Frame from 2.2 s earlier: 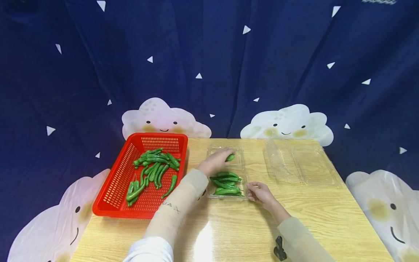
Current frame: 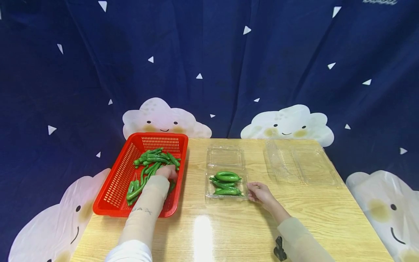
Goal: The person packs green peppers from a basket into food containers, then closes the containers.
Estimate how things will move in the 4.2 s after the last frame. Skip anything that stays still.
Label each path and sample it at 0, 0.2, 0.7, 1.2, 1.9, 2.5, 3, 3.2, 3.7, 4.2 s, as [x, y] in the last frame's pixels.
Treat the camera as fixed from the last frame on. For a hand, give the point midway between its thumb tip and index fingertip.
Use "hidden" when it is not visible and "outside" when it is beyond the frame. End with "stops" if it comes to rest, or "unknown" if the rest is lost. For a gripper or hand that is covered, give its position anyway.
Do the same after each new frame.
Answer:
curved green pepper: [172, 186] [171, 185] [170, 179] [201, 145] [236, 184] [236, 187] [227, 183] stops
left hand: [177, 178] [177, 180] [175, 174] [204, 148] [239, 186] [240, 186] [230, 170] [215, 168] [209, 184] [209, 186]
right hand: [249, 185] [249, 185] [249, 185] [249, 185] [249, 185] [249, 185] [249, 185] [249, 185] [249, 185] [251, 168]

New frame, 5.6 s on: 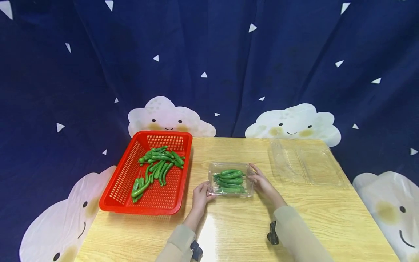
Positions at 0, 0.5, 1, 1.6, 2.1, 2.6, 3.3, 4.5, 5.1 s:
clear plastic clamshell container: [230, 179] [229, 179] [229, 178] [228, 178] [228, 177] [227, 165] [227, 150] [225, 143] [225, 143]
handful of green peppers: [231, 175] [231, 175] [231, 175] [231, 175] [229, 173] [229, 162] [228, 148] [226, 139] [226, 139]
curved green pepper: [230, 181] [230, 181] [230, 181] [230, 181] [229, 179] [228, 168] [228, 153] [225, 144] [225, 144]
left hand: [210, 183] [212, 187] [211, 186] [211, 184] [222, 187] [221, 174] [220, 159] [218, 153] [259, 152]
right hand: [252, 170] [252, 177] [253, 187] [253, 185] [245, 188] [242, 175] [239, 159] [241, 159] [274, 174]

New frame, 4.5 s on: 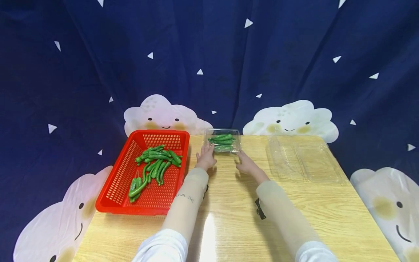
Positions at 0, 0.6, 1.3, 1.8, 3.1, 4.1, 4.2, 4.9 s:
clear plastic clamshell container: [303, 160] [303, 160] [303, 158] [300, 160] [288, 177] [275, 178] [274, 177] [256, 171]
left hand: [216, 152] [256, 150] [282, 162] [275, 169] [248, 161] [238, 171] [237, 172] [224, 186]
right hand: [238, 157] [271, 172] [301, 174] [294, 175] [287, 199] [295, 182] [295, 181] [278, 174]

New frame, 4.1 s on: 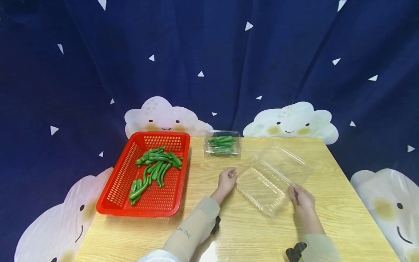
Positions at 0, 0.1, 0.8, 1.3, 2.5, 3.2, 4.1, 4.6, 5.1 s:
clear plastic clamshell container: [275, 179] [275, 178] [256, 173] [233, 170] [225, 171] stops
left hand: [238, 172] [237, 174] [224, 188] [208, 192] [200, 193] [203, 187] [170, 152] [171, 169] unknown
right hand: [295, 183] [295, 183] [278, 175] [256, 166] [252, 181] [249, 184] stops

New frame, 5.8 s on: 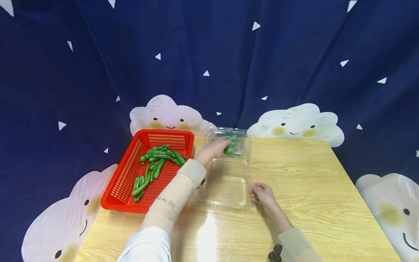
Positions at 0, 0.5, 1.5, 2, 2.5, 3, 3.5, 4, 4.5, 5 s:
pair of green peppers: [228, 150] [236, 179] [224, 180] stops
long green pepper: [158, 169] [158, 169] [158, 169] [158, 169] [163, 164] [168, 159] [172, 155] [216, 144] [235, 179] [235, 186]
left hand: [228, 152] [236, 180] [238, 164] [193, 132] [166, 160] [169, 167] [177, 152] [218, 147] [233, 179] [232, 187]

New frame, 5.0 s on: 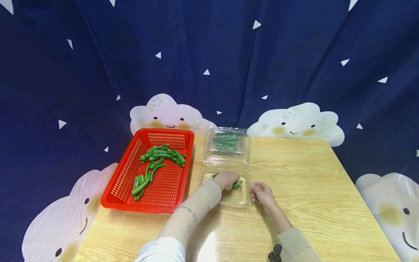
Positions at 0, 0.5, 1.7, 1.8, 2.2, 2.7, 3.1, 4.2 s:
long green pepper: [235, 185] [234, 187] [228, 189] stops
bunch of green peppers: [168, 156] [168, 156] [168, 156] [168, 156] [172, 160] [172, 162] [170, 152] [235, 164]
left hand: [232, 186] [232, 186] [171, 154] [170, 156] [171, 160] [171, 160] [169, 151] [232, 165]

